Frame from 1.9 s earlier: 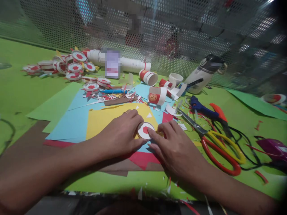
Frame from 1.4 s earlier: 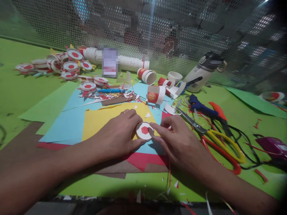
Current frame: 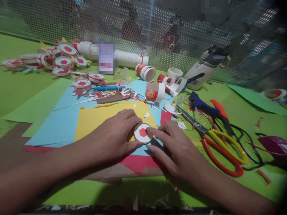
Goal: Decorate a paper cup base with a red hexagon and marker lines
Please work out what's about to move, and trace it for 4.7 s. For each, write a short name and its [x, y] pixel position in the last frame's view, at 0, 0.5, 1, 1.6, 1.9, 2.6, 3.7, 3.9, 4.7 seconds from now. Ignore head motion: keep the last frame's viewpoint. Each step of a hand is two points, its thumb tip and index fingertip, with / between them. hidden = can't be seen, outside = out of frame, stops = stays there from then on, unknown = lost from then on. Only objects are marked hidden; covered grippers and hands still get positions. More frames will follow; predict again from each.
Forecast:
white paper cup base with red hexagon: [143, 133] [143, 133] [143, 133] [143, 133] [144, 133] [146, 132] [149, 133] [148, 133] [152, 137]
left hand: [143, 140]/[141, 130] [141, 140]/[141, 130] [141, 139]/[140, 129] [144, 139]/[142, 130] [142, 139]/[144, 127] [145, 139]/[145, 126] [148, 148]/[152, 124] [148, 146]/[150, 125] [151, 149]/[150, 131]
right hand: [152, 146]/[146, 135] [145, 151]/[143, 135] [144, 154]/[143, 135] [158, 137]/[156, 134] [163, 130]/[159, 130] [161, 131]/[159, 130] [160, 133]/[161, 114] [162, 133]/[161, 116] [147, 141]/[151, 115]

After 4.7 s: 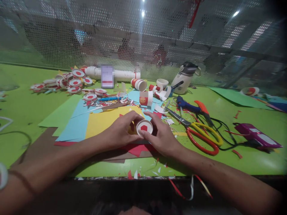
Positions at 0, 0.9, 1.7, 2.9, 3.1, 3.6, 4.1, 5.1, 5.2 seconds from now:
white paper cup base with red hexagon: [144, 128] [146, 130] [143, 124] [136, 112] [138, 119] [137, 124] [140, 129] stops
silver marker pen: hidden hidden hidden hidden hidden [164, 102] [171, 87] [167, 116] [166, 117]
left hand: [145, 136]/[143, 124] [147, 139]/[146, 125] [143, 133]/[146, 117] [134, 110]/[133, 110] [136, 116]/[138, 112] [137, 130]/[142, 118] [141, 137]/[141, 121] [143, 138]/[143, 126] [144, 140]/[142, 127]
right hand: [141, 131]/[143, 113] [143, 129]/[142, 115] [151, 120]/[149, 115] [171, 97]/[168, 103] [170, 98]/[170, 96] [166, 107]/[165, 102] [177, 87]/[175, 87] [156, 113]/[156, 121] [155, 115]/[157, 122]

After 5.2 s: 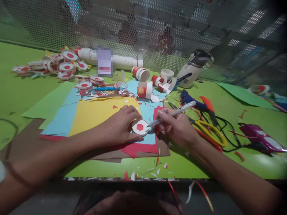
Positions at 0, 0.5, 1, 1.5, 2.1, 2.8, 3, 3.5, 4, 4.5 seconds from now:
silver marker pen: [171, 115] [170, 120] [173, 123] [173, 123] [172, 123] stops
left hand: [143, 138]/[141, 123] [143, 140]/[139, 122] [139, 134]/[139, 124] [139, 133]/[138, 124] [139, 133]/[139, 124] [139, 133]/[139, 124] [140, 133]/[139, 124] [139, 133]/[139, 125] stops
right hand: [158, 112]/[159, 120] [153, 118]/[155, 126] [153, 126]/[152, 127] [151, 128]/[151, 129] [150, 127]/[150, 130] [150, 129]/[150, 131] [150, 129]/[150, 132] [150, 131]/[151, 134] [150, 127]/[150, 130] [150, 130]/[151, 133]

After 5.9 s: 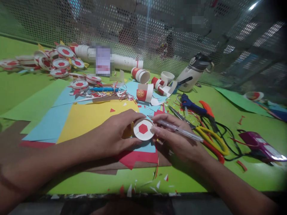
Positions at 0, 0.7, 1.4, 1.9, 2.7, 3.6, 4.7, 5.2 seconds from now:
white paper cup base with red hexagon: [143, 129] [144, 139] [141, 126] [137, 130] stops
silver marker pen: [177, 130] [178, 134] [178, 133] [184, 127] [173, 133] stops
left hand: [145, 139]/[148, 124] [144, 147]/[156, 137] [145, 139]/[146, 123] [137, 141]/[142, 128] stops
right hand: [153, 130]/[154, 123] [151, 136]/[155, 130] [149, 133]/[154, 129] [168, 115]/[153, 122] [149, 132]/[151, 136] [149, 134]/[150, 137] [148, 135]/[151, 140] [148, 133]/[150, 139]

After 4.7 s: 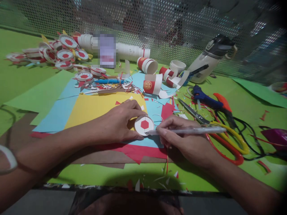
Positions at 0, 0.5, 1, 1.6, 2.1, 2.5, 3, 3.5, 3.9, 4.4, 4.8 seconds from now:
silver marker pen: [185, 131] [185, 130] [185, 131] [185, 131] [185, 132] [185, 132] [190, 128] [188, 129] [185, 130] [189, 130] [186, 132]
left hand: [145, 136]/[148, 122] [146, 136]/[149, 121] [146, 136]/[149, 122] [145, 136]/[148, 122] [145, 135]/[149, 124] [145, 134]/[147, 127] [147, 135]/[152, 123] [147, 135]/[150, 127] stops
right hand: [157, 130]/[160, 135] [157, 127]/[159, 133] [158, 130]/[160, 135] [156, 130]/[159, 135] [157, 133]/[158, 138] [158, 134]/[159, 139] [162, 125]/[164, 132] [159, 128]/[161, 134] [158, 130]/[159, 136] [159, 129]/[161, 134] [158, 132]/[158, 137]

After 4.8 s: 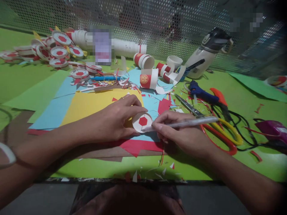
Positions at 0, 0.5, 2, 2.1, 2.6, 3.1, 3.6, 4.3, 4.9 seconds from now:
white paper cup base with red hexagon: [143, 122] [143, 122] [147, 127] [148, 129] [148, 119] [145, 118] [142, 121] stops
silver marker pen: [180, 124] [179, 125] [182, 120] [184, 120] [189, 119] [187, 120] [187, 119] [184, 122] [183, 122]
left hand: [144, 130]/[148, 122] [142, 131]/[146, 123] [148, 138]/[156, 127] [150, 139]/[157, 130] [145, 130]/[151, 108] [145, 129]/[149, 109] [140, 130]/[145, 117] [143, 133]/[142, 115] [142, 133]/[142, 116]
right hand: [154, 126]/[154, 131] [154, 127]/[154, 132] [155, 117]/[154, 115] [155, 119]/[155, 115] [157, 121]/[160, 116] [160, 115]/[160, 113] [161, 117]/[154, 125] [154, 122]/[156, 127] [153, 123]/[154, 127]

